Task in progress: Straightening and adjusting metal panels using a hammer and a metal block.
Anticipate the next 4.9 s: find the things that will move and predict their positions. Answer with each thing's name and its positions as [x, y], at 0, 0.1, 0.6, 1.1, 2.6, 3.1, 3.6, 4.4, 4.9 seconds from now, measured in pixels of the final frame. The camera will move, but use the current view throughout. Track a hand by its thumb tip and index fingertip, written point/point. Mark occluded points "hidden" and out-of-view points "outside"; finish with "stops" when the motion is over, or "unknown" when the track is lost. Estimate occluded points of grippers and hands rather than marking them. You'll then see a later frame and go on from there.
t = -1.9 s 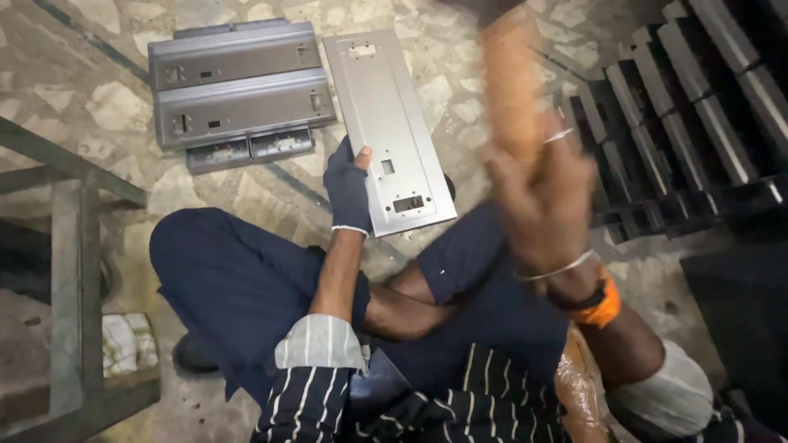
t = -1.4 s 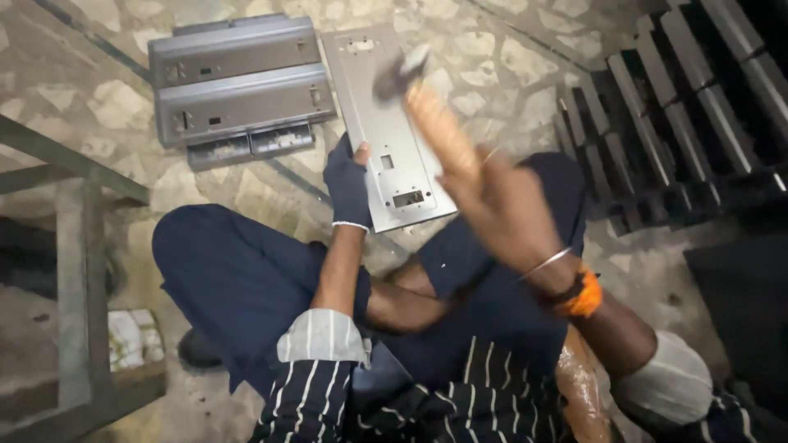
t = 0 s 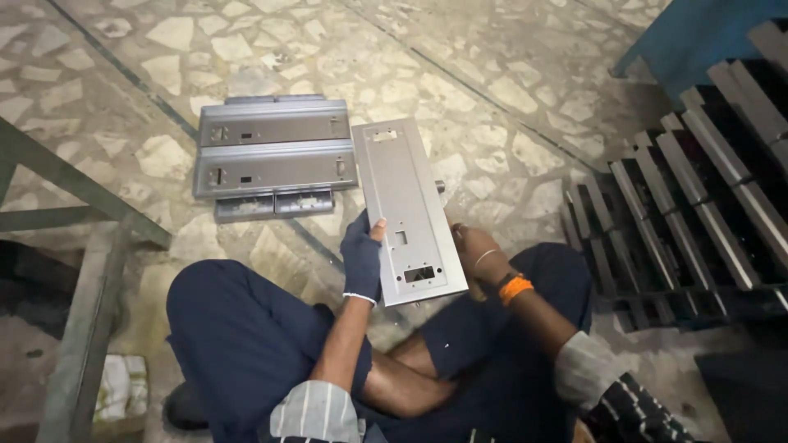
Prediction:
wooden-handled hammer: [461, 236] [459, 239] [427, 244] [427, 244] [427, 244] [427, 244] [427, 244] [456, 237] [468, 234]
grey metal panel with cutouts: [406, 209] [409, 210] [409, 207] [270, 187] [243, 162] [243, 161] [238, 159] [256, 158] [256, 158]
left hand: [381, 223]/[376, 209] [382, 223]/[377, 209] [385, 225]/[379, 212] [314, 225]/[326, 203] [250, 211]/[260, 217] [232, 221]/[247, 209] [232, 218]/[246, 209] [364, 188]/[367, 184] [387, 228]/[383, 215]
right hand: [454, 240]/[457, 237] [454, 247]/[452, 232] [444, 211]/[435, 223] [295, 269]/[284, 236] [261, 240]/[245, 224] [261, 235]/[249, 222] [252, 237]/[238, 222] [416, 198]/[425, 195] [475, 263]/[476, 236]

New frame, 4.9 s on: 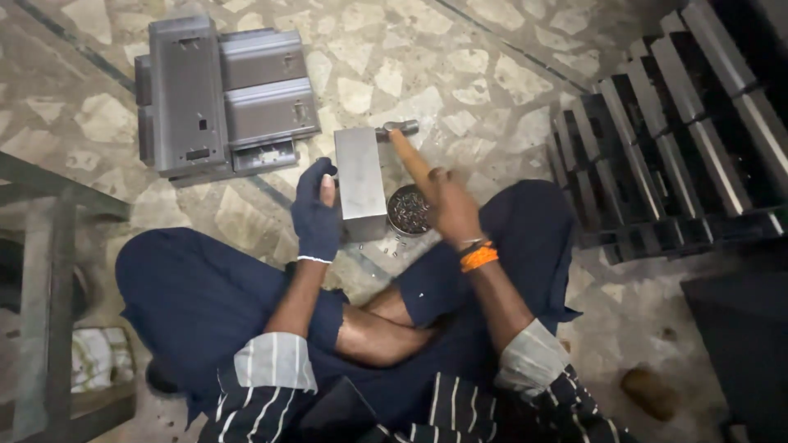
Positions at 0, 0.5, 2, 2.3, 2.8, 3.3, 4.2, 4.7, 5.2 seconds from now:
wooden-handled hammer: [425, 176] [451, 168] [455, 177] stops
small metal rivet: hidden hidden [401, 186] [368, 215] [354, 218] stops
right hand: [436, 206]/[436, 176] [447, 182]/[442, 170] [401, 188]/[403, 187] [370, 221]/[370, 214] [358, 223]/[357, 218] [359, 225]/[354, 217] [378, 213]/[372, 195] [388, 218]/[376, 210] [386, 220]/[374, 199]

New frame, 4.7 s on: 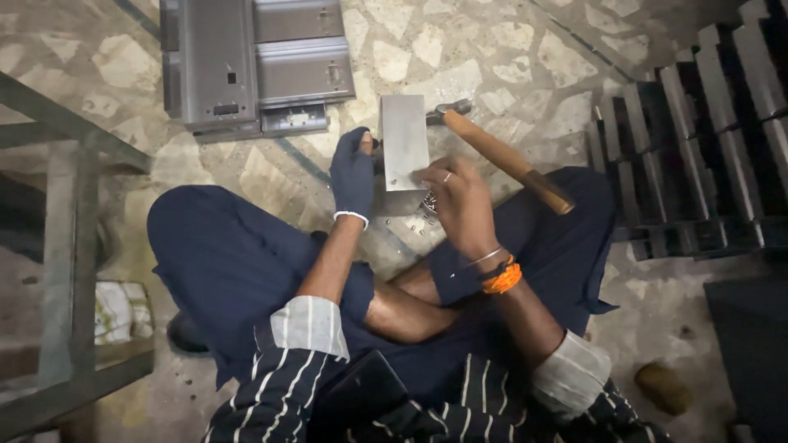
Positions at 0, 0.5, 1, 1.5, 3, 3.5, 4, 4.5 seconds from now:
grey metal panel with cutouts: hidden hidden hidden outside outside outside outside [407, 88]
left hand: [365, 137]/[364, 131] [368, 137]/[367, 132] [326, 126]/[327, 111] [539, 123]/[543, 82] [620, 70]/[634, 35] [484, 80]/[497, 36] [424, 118]/[420, 97] [374, 109]/[369, 93]
right hand: [428, 185]/[417, 175] [426, 187]/[419, 162] [474, 177]/[471, 166] outside outside [731, 65]/outside [529, 171]/[543, 106] [459, 186]/[467, 134]

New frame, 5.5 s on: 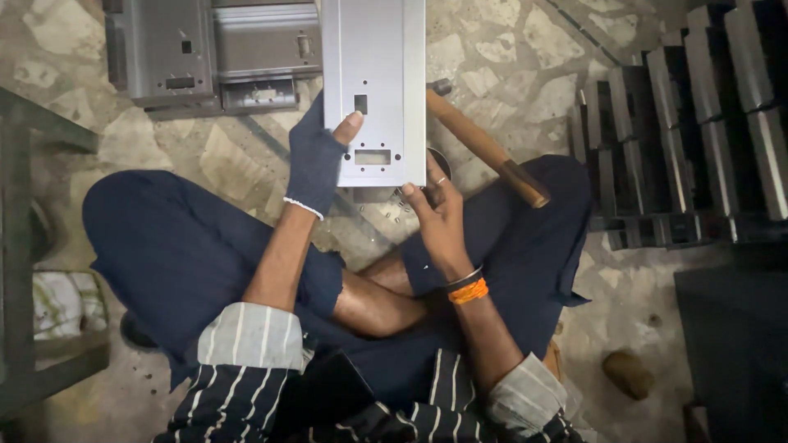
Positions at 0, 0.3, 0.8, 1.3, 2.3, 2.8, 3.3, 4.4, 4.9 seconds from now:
wooden-handled hammer: [481, 143] [481, 143] [481, 143] [481, 143] [481, 143] [481, 148] [514, 110] [618, 125] [550, 158]
grey metal panel with cutouts: [374, 74] [372, 78] [371, 81] [371, 80] [374, 74] [380, 44] [380, 49] [384, 53] [392, 51]
left hand: [359, 116]/[346, 87] [356, 117]/[346, 88] [357, 117]/[347, 91] [359, 120]/[345, 89] [367, 119]/[354, 91] [369, 114]/[357, 83] [368, 116]/[358, 87] [370, 117]/[360, 89] [375, 111]/[371, 90]
right hand: [406, 187]/[420, 150] [404, 185]/[418, 148] [405, 188]/[415, 150] [405, 184]/[415, 150] [419, 175]/[434, 145] [448, 139]/[460, 118] [497, 101]/[502, 96] [554, 151]/[555, 158] [506, 188]/[522, 192]

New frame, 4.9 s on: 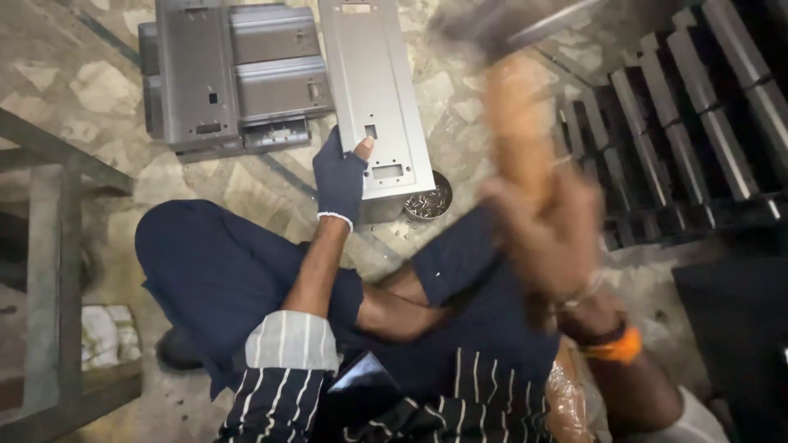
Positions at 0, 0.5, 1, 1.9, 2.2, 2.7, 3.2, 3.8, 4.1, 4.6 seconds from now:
wooden-handled hammer: [522, 154] [467, 191] [441, 223] [482, 172] [471, 156] stops
grey metal panel with cutouts: [374, 89] [370, 91] [373, 88] [376, 86] [376, 92] [374, 91] [331, 88] [295, 98] stops
left hand: [368, 141]/[361, 124] [366, 141]/[356, 125] [368, 142]/[361, 126] [374, 139]/[363, 122] [370, 141]/[359, 123] [370, 140]/[360, 124] [309, 145]/[336, 140] [299, 148]/[338, 161] stops
right hand: [489, 184]/[505, 186] [450, 207]/[459, 217] [418, 222]/[429, 236] [460, 159]/[461, 172] [476, 169]/[475, 155] [435, 190]/[429, 175] [422, 204]/[423, 184] [421, 194]/[424, 189] [422, 191]/[421, 182] [428, 187]/[423, 183]

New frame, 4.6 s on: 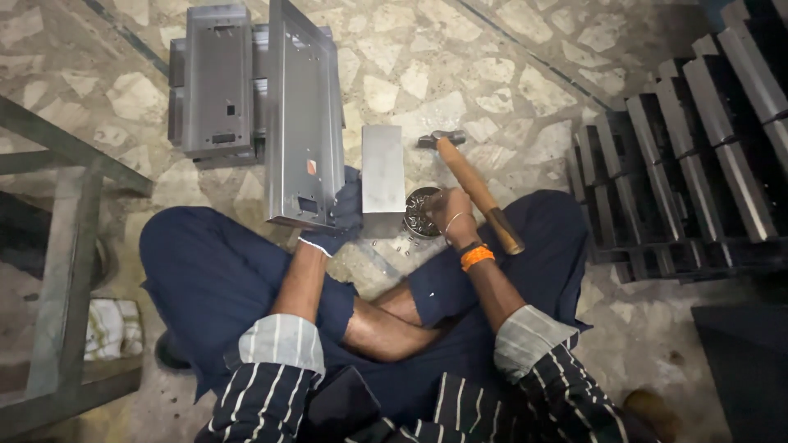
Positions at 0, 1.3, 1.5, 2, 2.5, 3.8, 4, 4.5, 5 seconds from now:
grey metal panel with cutouts: [304, 117] [312, 120] [309, 118] [309, 116] [305, 119] [309, 121] [305, 121] [309, 124] [336, 134]
left hand: [305, 161]/[347, 177] [332, 167]/[349, 190] [319, 164]/[341, 186] [315, 159]/[343, 184] [308, 159]/[345, 179] [313, 162]/[350, 178] [311, 165]/[346, 177] [297, 162]/[317, 153] [319, 153]/[341, 150]
right hand: [431, 209]/[427, 204] [389, 216]/[371, 208] [381, 210]/[369, 198] [380, 209]/[374, 191] [403, 202]/[402, 195] [410, 211]/[418, 195] [424, 215]/[430, 204] [362, 253]/[374, 218] [357, 266]/[371, 231]

